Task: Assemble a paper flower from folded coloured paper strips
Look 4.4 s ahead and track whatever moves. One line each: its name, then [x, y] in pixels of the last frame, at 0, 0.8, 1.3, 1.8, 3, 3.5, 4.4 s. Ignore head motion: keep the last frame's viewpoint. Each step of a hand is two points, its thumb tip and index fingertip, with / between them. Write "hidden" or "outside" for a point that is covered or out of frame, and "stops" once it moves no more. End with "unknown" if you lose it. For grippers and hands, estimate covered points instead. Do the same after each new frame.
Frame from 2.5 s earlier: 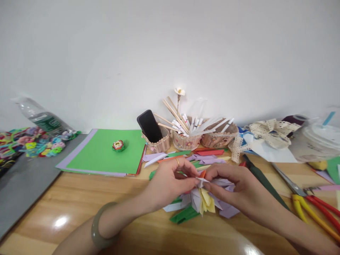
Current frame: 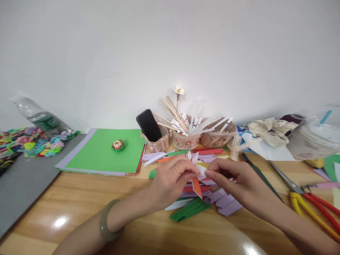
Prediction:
lilac, yellow and orange paper flower: [198, 174] [201, 175] [201, 175] [197, 171] [200, 180] [201, 178] [199, 184]
left hand: [195, 172]/[199, 173] [192, 171]/[195, 174] [191, 170]/[193, 174] [187, 160]/[185, 161] [198, 176]/[200, 174] [197, 177]/[200, 175] [202, 179]/[198, 175]
right hand: [204, 170]/[212, 185] [207, 168]/[215, 182] [209, 168]/[217, 183] [221, 155]/[229, 170] [211, 178]/[205, 174] [214, 182]/[204, 180] [205, 171]/[207, 179]

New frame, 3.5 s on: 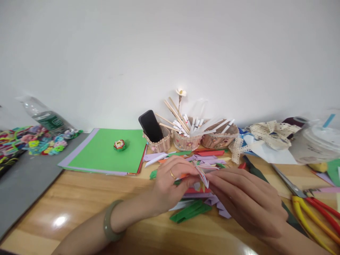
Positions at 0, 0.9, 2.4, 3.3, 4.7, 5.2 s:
lilac, yellow and orange paper flower: [202, 179] [200, 185] [201, 193] [203, 192] [198, 173] [197, 175]
left hand: [198, 178]/[201, 176] [203, 180]/[199, 177] [197, 178]/[198, 178] [195, 184]/[197, 185] [192, 169]/[197, 171] [189, 166]/[192, 169]
right hand: [215, 183]/[205, 181] [207, 172]/[208, 180] [208, 177]/[206, 181] [210, 181]/[210, 191] [204, 169]/[210, 181] [205, 168]/[211, 179]

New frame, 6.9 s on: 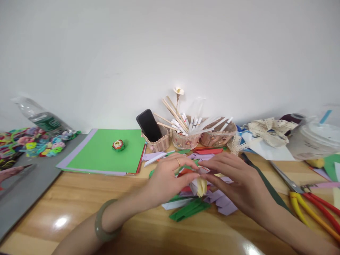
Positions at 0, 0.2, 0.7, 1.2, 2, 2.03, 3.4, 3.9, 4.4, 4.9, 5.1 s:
lilac, yellow and orange paper flower: [199, 182] [201, 182] [201, 180] [201, 179] [203, 198] [204, 198] [203, 190] [202, 191] [201, 186] [199, 177] [199, 173]
left hand: [200, 175]/[198, 170] [200, 175]/[200, 170] [198, 174]/[199, 166] [199, 173]/[198, 172] [202, 186]/[195, 178] [202, 187]/[195, 179] [197, 179]/[194, 173] [198, 181]/[194, 177] [191, 178]/[195, 183] [196, 170]/[198, 168] [195, 168]/[195, 168]
right hand: [203, 171]/[199, 167] [203, 171]/[202, 165] [203, 170]/[205, 167] [203, 173]/[208, 175] [198, 181]/[204, 186] [198, 181]/[204, 186] [203, 174]/[203, 178] [202, 178]/[202, 184] [207, 176]/[203, 180] [207, 170]/[199, 169] [211, 168]/[206, 165]

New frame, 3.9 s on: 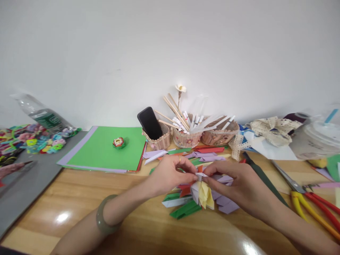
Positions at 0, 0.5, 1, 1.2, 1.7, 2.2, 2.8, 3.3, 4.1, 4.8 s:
lilac, yellow and orange paper flower: [203, 190] [203, 184] [201, 176] [200, 172] [198, 170] [194, 165] [184, 152] [202, 175] [202, 176] [205, 173]
left hand: [199, 179]/[195, 176] [192, 177]/[196, 181] [198, 169]/[200, 166] [196, 166]/[197, 167] [193, 165]/[195, 166] [187, 161]/[188, 163] [177, 147]/[177, 150] [193, 159]/[191, 162] [198, 172]/[204, 164] [197, 172]/[208, 169]
right hand: [204, 177]/[204, 183] [209, 174]/[204, 178] [209, 169]/[201, 167] [213, 166]/[208, 164] [203, 168]/[211, 181] [201, 170]/[207, 180] [203, 170]/[210, 182] [217, 155]/[207, 159] [207, 173]/[203, 167] [211, 171]/[209, 169]

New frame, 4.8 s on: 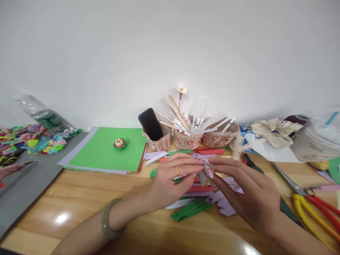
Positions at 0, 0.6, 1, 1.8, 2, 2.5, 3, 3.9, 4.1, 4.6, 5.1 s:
lilac, yellow and orange paper flower: [206, 175] [204, 183] [206, 195] [199, 192] [201, 196] [205, 198] [205, 198] [204, 190] [204, 190] [205, 182] [199, 171]
left hand: [198, 173]/[209, 171] [203, 185]/[201, 185] [206, 189]/[198, 182] [201, 181]/[195, 179] [202, 184]/[197, 179] [203, 188]/[197, 177] [202, 180]/[197, 178] [196, 177]/[197, 179] [195, 177]/[196, 184] [200, 176]/[201, 168] [200, 171]/[197, 172]
right hand: [212, 173]/[210, 170] [211, 177]/[210, 184] [204, 182]/[209, 184] [200, 178]/[203, 182] [200, 180]/[204, 184] [202, 181]/[206, 184] [204, 179]/[208, 186] [210, 179]/[208, 182] [209, 178]/[207, 182] [213, 172]/[210, 178] [208, 171]/[210, 177]

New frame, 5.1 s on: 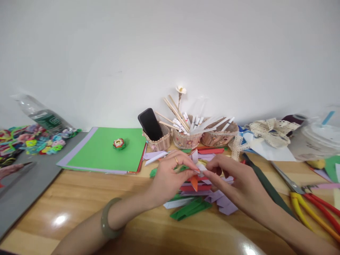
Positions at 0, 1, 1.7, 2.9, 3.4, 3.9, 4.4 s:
lilac, yellow and orange paper flower: [199, 171] [197, 172] [195, 170] [204, 178] [205, 174] stops
left hand: [200, 170]/[197, 172] [189, 168]/[190, 170] [187, 163]/[184, 165] [199, 171]/[204, 163] [196, 169]/[200, 164] stops
right hand: [207, 170]/[209, 176] [202, 168]/[212, 179] [202, 168]/[212, 181] [208, 171]/[203, 166] stops

